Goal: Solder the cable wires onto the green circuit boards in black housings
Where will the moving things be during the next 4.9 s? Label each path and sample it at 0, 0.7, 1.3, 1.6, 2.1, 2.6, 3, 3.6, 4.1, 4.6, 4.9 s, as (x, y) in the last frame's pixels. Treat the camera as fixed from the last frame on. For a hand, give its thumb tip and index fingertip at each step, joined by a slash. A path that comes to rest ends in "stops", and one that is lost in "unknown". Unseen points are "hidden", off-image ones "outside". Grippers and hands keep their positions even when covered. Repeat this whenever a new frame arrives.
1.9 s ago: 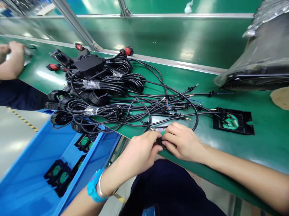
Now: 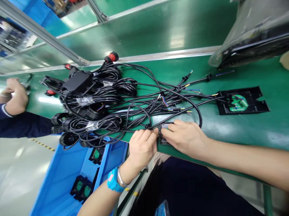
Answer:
black housing with green circuit board: (168, 133) (176, 129) (177, 133) (175, 131) (174, 136) (174, 133) (179, 138) (173, 148) stops
black housing with green circuit board: (242, 101) (242, 101) (242, 101) (242, 101) (242, 101) (242, 101) (244, 100) (219, 122) (231, 122) (226, 112) (213, 107)
left hand: (156, 136)/(158, 133) (158, 140)/(160, 144) (157, 141)/(163, 139) (159, 139)/(162, 138) (162, 141)/(163, 143) (161, 141)/(163, 142) (178, 132)/(186, 126) (237, 90)/(233, 96) (215, 117)/(211, 113) (221, 108)/(217, 112) (214, 111)/(210, 108)
right hand: (166, 134)/(168, 136) (162, 139)/(165, 143) (163, 154)/(164, 143) (179, 147)/(176, 134) (181, 148)/(178, 139) (163, 156)/(163, 137) (244, 112)/(248, 82) (214, 134)/(224, 116) (235, 95)/(227, 94) (236, 117)/(235, 112) (224, 110)/(217, 111)

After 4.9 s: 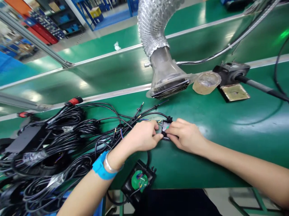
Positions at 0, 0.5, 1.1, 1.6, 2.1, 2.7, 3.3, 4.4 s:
black housing with green circuit board: (164, 130) (167, 129) (165, 135) (166, 135) (168, 134) (167, 134) (176, 134) (177, 136)
left hand: (161, 136)/(159, 134) (159, 128)/(160, 133) (171, 143)/(168, 131) (165, 139)/(163, 138) (162, 130)/(166, 129) (160, 128)/(163, 132) (164, 133)/(163, 133) (164, 136)/(165, 134)
right hand: (168, 134)/(166, 134) (167, 133)/(171, 132) (169, 136)/(170, 137) (170, 138)/(171, 141) (169, 137)/(172, 138) (171, 136)/(168, 134) (164, 141)/(169, 128) (176, 146)/(174, 135)

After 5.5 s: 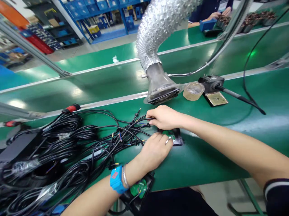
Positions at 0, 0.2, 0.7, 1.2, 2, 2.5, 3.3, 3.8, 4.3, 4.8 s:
black housing with green circuit board: (173, 137) (162, 143) (155, 143) (152, 142) (150, 139) (153, 139) (150, 141) (151, 143) (155, 139) (152, 145)
left hand: (171, 148)/(171, 143) (162, 152)/(159, 150) (154, 153)/(151, 136) (152, 152)/(150, 138) (154, 151)/(153, 136) (155, 151)/(155, 136) (156, 153)/(151, 141) (156, 150)/(153, 137) (157, 149)/(155, 132) (145, 164)/(146, 141)
right hand: (151, 122)/(149, 121) (155, 123)/(151, 118) (165, 131)/(162, 133) (157, 133)/(162, 133) (157, 134)/(158, 135) (156, 131)/(155, 134) (155, 138)/(152, 138) (151, 135)/(155, 137) (161, 132)/(155, 131) (162, 137)/(156, 134)

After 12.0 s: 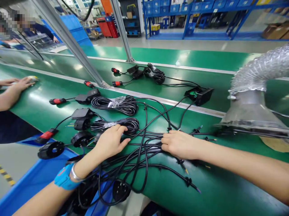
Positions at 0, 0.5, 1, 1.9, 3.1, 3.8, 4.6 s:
black cable with round socket: (151, 147) (153, 141) (152, 103) (158, 82) (165, 18) outside (171, 57)
black cable with round socket and stripped wires: hidden hidden hidden hidden (143, 132) (143, 132) (104, 118)
left hand: (129, 137)/(128, 132) (117, 126)/(119, 125) (111, 96)/(114, 96) (116, 118)/(121, 114) (159, 72)/(155, 68) (162, 108)/(154, 98) (130, 65)/(128, 71)
right hand: (166, 151)/(168, 152) (175, 124)/(172, 127) (160, 82)/(164, 93) (173, 48)/(172, 63) (157, 24)/(168, 27) outside (170, 49)/(173, 58)

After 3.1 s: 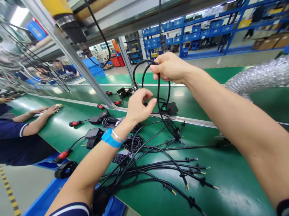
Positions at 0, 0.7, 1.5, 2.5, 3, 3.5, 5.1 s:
black cable with round socket: (154, 66) (167, 58) (162, 86) (156, 82) (170, 79) (178, 92) (174, 90)
black cable with round socket and stripped wires: (144, 147) (144, 147) (114, 136) (105, 151) (102, 156) (122, 159) (131, 157)
left hand: (154, 97)/(151, 94) (160, 124)/(153, 116) (131, 99)/(130, 101) unknown
right hand: (149, 69)/(156, 70) (160, 51)/(172, 57) (161, 81)/(164, 86) (163, 85)/(162, 88) (172, 76)/(175, 77) (175, 96)/(177, 99) (147, 97)/(154, 103)

